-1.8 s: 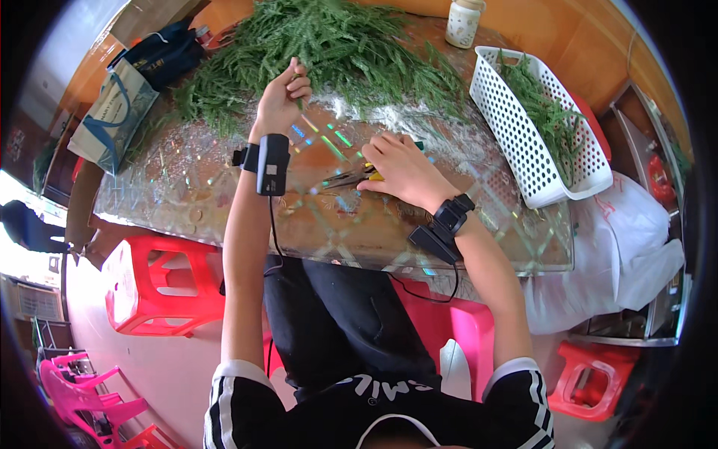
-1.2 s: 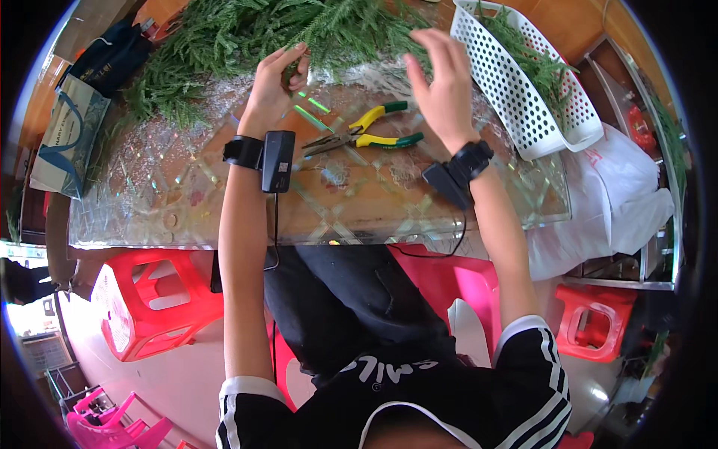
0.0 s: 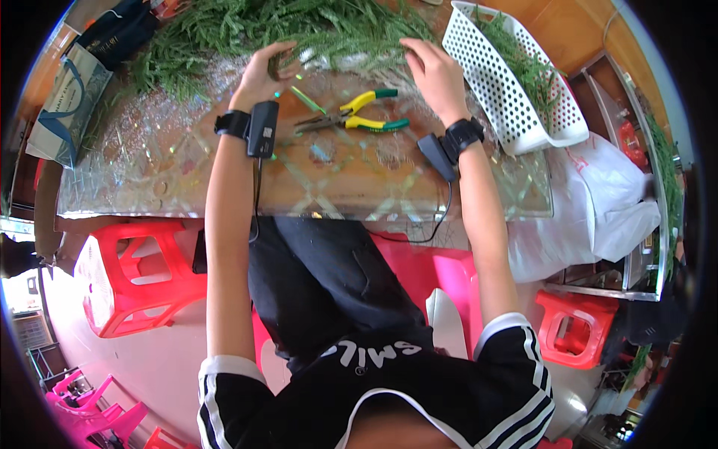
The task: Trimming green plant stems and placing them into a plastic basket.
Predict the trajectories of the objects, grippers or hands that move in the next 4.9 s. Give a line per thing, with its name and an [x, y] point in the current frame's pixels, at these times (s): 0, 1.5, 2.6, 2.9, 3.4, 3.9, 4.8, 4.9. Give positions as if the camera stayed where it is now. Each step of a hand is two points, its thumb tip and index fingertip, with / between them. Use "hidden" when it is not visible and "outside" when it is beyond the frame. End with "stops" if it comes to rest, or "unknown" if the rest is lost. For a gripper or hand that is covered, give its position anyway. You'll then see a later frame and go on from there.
green fern-like plant sprig: [348, 45] [414, 26] [437, 10] [410, 6] [409, 13] [410, 30] [389, 28] [394, 30]
left hand: [285, 42]/[290, 49] [255, 26]/[279, 23] [258, 23]/[285, 20] [295, 23]/[319, 27] [365, 62]/[366, 53] [377, 71]/[364, 69] [331, 42]/[340, 46] [334, 45]/[343, 47]
right hand: [408, 55]/[404, 41] [445, 44]/[446, 51] [459, 36]/[458, 47] [441, 40]/[427, 48] [403, 44]/[393, 51] [384, 56]/[374, 60] [426, 44]/[417, 44] [441, 44]/[434, 41]

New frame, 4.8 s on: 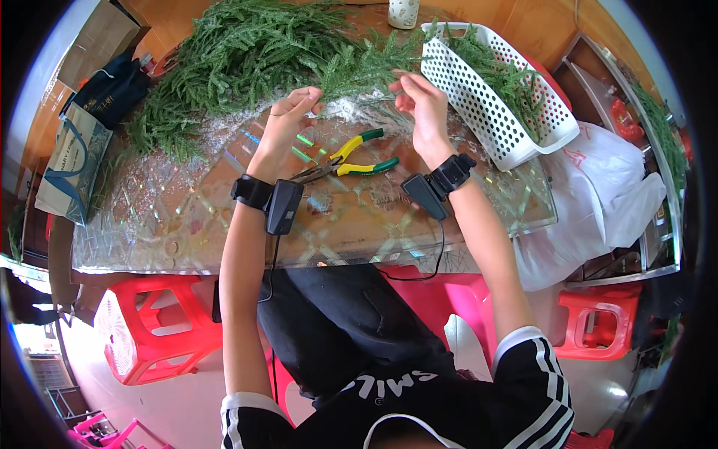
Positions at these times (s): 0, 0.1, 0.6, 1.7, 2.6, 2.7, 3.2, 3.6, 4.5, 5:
green fern-like plant sprig: [365, 70] [369, 70] [374, 71] [361, 81] [351, 81] [349, 77] [349, 74] [350, 75] [345, 81] [354, 122]
left hand: [312, 93]/[322, 96] [315, 95]/[325, 95] [303, 94]/[313, 95] [294, 84]/[299, 83] [274, 83]/[291, 77] [270, 83]/[285, 73] [265, 85]/[277, 75] [269, 85]/[280, 89] [260, 83]/[270, 89] [266, 81]/[287, 85]
right hand: [402, 79]/[394, 80] [417, 75]/[410, 73] [438, 67]/[430, 63] [414, 77]/[419, 85] [422, 78]/[413, 72] [425, 79]/[413, 68] [417, 76]/[410, 62] [416, 72]/[412, 63] [416, 74]/[411, 68] [414, 91]/[403, 87]

